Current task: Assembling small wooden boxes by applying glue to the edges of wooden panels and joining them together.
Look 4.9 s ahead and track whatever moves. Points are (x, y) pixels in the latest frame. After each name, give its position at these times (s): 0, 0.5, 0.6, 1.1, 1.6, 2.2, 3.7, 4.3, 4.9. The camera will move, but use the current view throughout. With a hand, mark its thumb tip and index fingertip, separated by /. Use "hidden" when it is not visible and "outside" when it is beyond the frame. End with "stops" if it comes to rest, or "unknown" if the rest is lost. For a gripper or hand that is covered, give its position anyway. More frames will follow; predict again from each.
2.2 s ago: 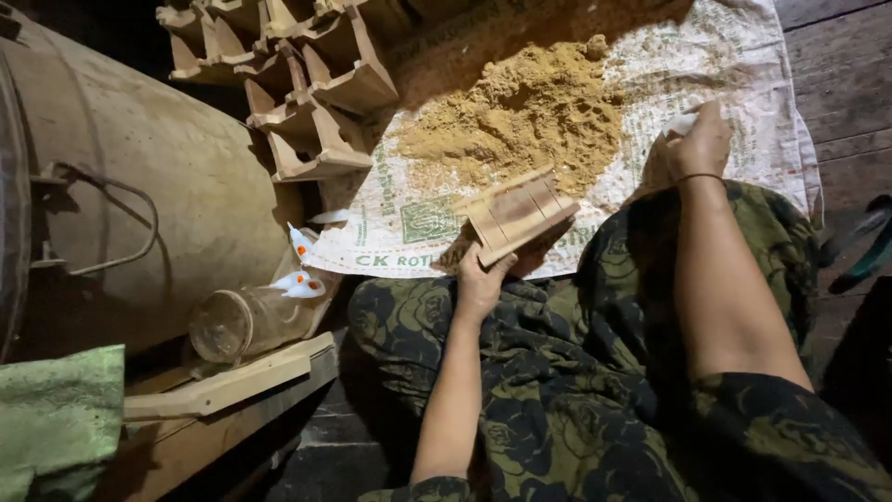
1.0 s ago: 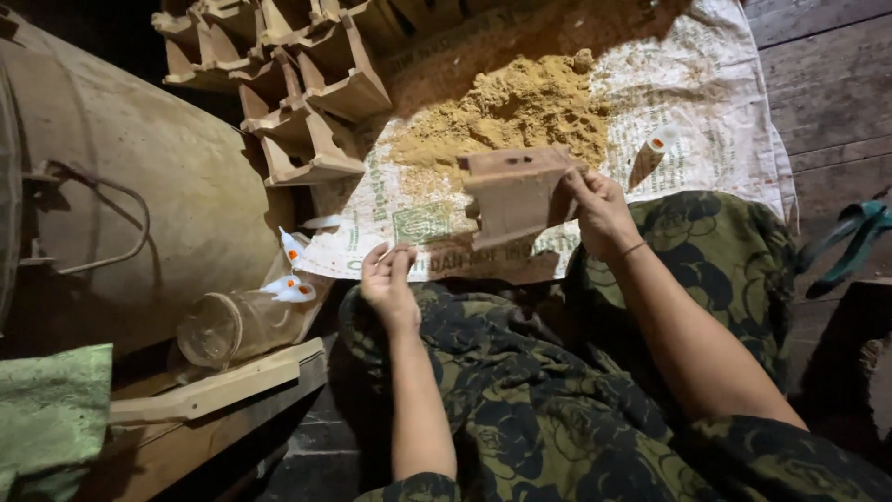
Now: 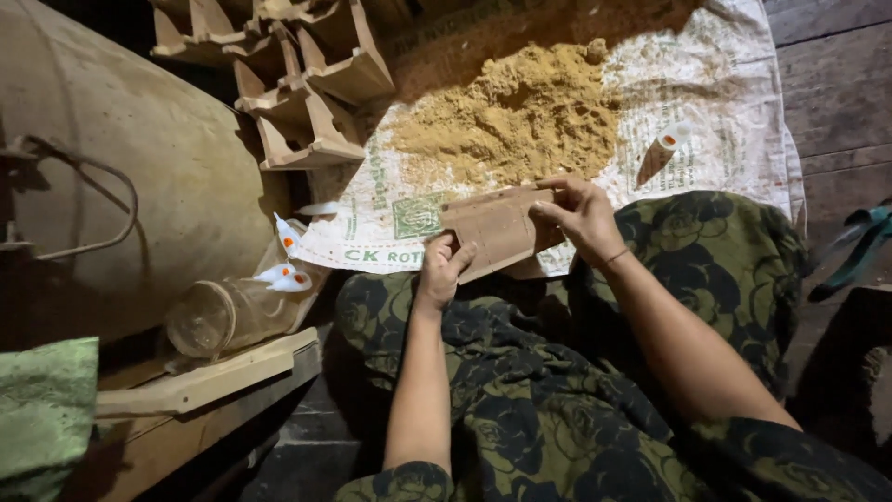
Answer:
small tapered wooden box: (499, 231) (498, 226) (497, 227) (504, 229) (493, 180) (494, 186) (499, 195) stops
left hand: (476, 247)/(465, 257) (490, 243)/(460, 218) (473, 253)/(461, 233) (493, 251)/(482, 237) (484, 200)/(461, 171) (472, 224)/(453, 205) (475, 228)/(458, 209) (475, 230)/(458, 208) (483, 220)/(449, 206)
right hand: (530, 207)/(534, 184) (529, 208)/(535, 178) (530, 198)/(533, 187) (514, 183)/(512, 176) (582, 135)/(582, 115) (544, 166)/(548, 153) (534, 168)/(530, 134) (525, 157)/(529, 132) (543, 138)/(531, 123)

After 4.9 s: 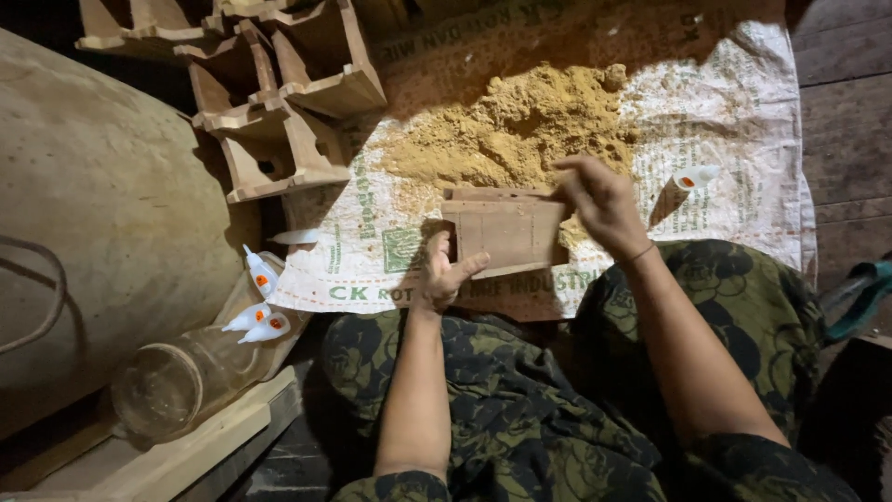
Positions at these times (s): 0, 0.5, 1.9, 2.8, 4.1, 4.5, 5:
small tapered wooden box: (505, 231) (507, 226) (514, 226) (509, 217) (515, 229) (520, 224) (527, 224)
left hand: (487, 260)/(446, 237) (482, 266)/(454, 240) (493, 265)/(450, 230) (501, 271)/(474, 217) (516, 285)/(508, 249) (512, 266)/(484, 234) (513, 272)/(483, 234)
right hand: (563, 181)/(551, 165) (590, 185)/(589, 186) (590, 181)/(591, 174) (483, 234)/(486, 198) (486, 221)/(487, 188) (579, 158)/(577, 154) (585, 154)/(588, 156)

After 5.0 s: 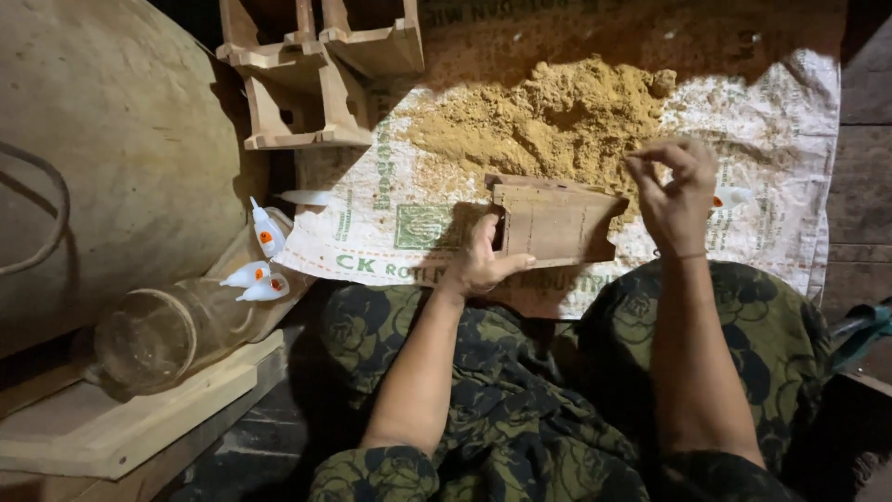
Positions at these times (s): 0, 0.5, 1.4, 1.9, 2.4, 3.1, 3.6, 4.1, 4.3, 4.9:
small tapered wooden box: (555, 222) (541, 226) (535, 223) (539, 221) (541, 219) (530, 221) (544, 217) (539, 214) (540, 218) (536, 222)
left hand: (533, 268)/(506, 224) (522, 272)/(517, 223) (527, 271)/(512, 223) (542, 265)/(511, 217) (512, 262)/(489, 219) (518, 271)/(517, 235) (528, 255)/(491, 211) (511, 259)/(479, 215) (511, 260)/(487, 217) (514, 260)/(476, 218)
right hand: (632, 159)/(635, 162) (524, 198)/(529, 186) (538, 195)/(545, 172) (567, 172)/(581, 164) (595, 187)/(609, 173) (528, 193)/(534, 178) (630, 155)/(631, 160) (635, 187)/(639, 191) (624, 202)/(630, 201) (621, 196)/(628, 183)

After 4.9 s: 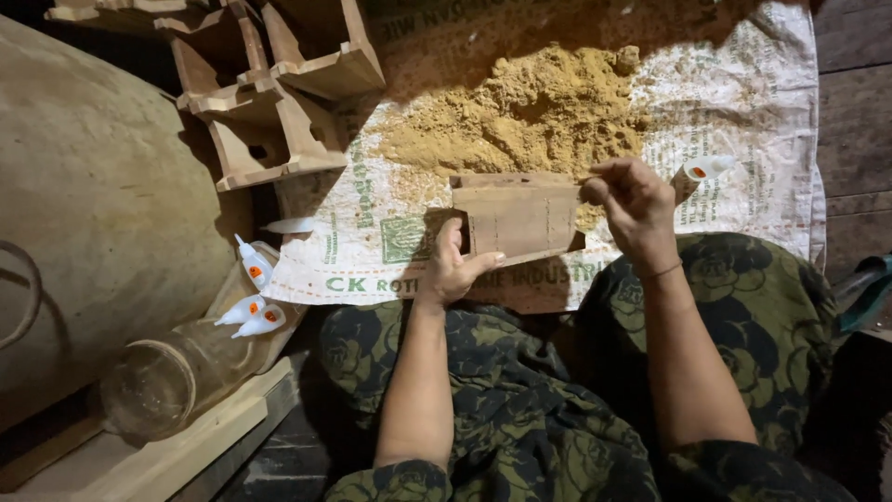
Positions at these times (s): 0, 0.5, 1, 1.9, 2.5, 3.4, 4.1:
right hand: (588, 184)/(594, 169) (588, 199)/(588, 190) (585, 196)/(593, 194) (585, 181)/(588, 169) (594, 195)/(595, 194) (520, 192)/(520, 191) (599, 190)/(593, 183)

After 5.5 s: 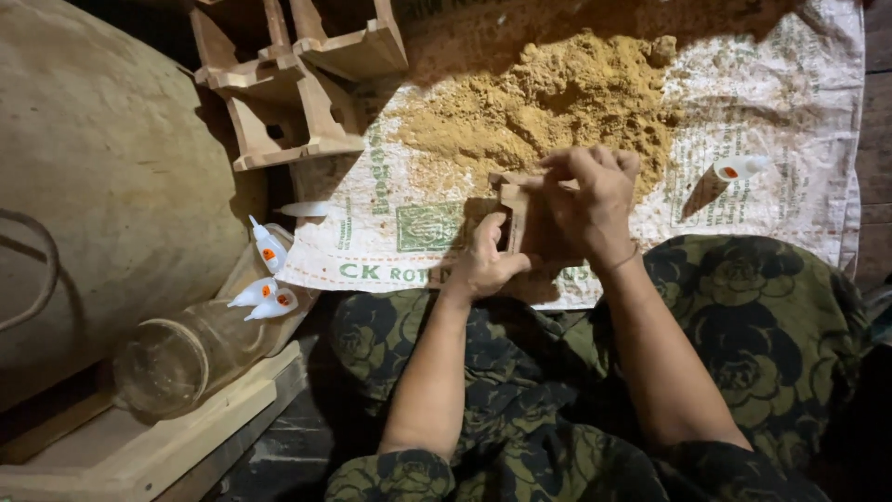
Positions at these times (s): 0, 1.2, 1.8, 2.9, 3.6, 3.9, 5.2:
left hand: (529, 266)/(497, 213) (524, 255)/(479, 212) (532, 261)/(491, 214) (515, 249)/(480, 210) (519, 252)/(480, 210) (502, 252)/(484, 219) (530, 254)/(489, 209)
right hand: (544, 172)/(545, 167) (626, 170)/(623, 158) (563, 183)/(568, 171) (603, 194)/(616, 189) (608, 183)/(616, 164) (608, 178)/(616, 155) (547, 171)/(559, 167)

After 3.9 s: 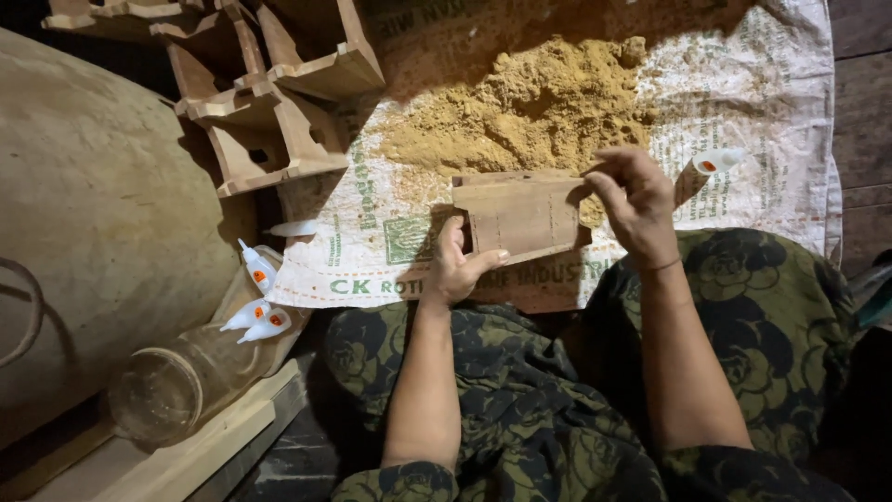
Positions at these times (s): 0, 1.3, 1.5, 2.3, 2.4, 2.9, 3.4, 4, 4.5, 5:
small tapered wooden box: (520, 216) (519, 217) (519, 218) (500, 198) (500, 196) (509, 193) (509, 194) (512, 196) stops
white plastic glue bottle: (715, 162) (715, 162) (715, 162) (715, 162) (721, 166) (708, 150) (517, 211) (466, 227) (458, 231) (456, 231)
left hand: (489, 257)/(470, 226) (514, 258)/(473, 216) (521, 252)/(475, 208) (493, 237)/(468, 209) (502, 238)/(467, 204) (485, 248)/(461, 219) (507, 244)/(487, 212) (501, 237)/(484, 213) (495, 239)/(478, 200) (501, 237)/(486, 202)
right hand: (584, 178)/(589, 155) (523, 175)/(535, 170) (527, 176)/(527, 167) (705, 163)/(764, 178) (691, 164)/(757, 172) (708, 142)/(716, 146) (529, 217)/(540, 195) (495, 231)/(495, 216) (483, 235)/(481, 223) (481, 236)/(480, 224)

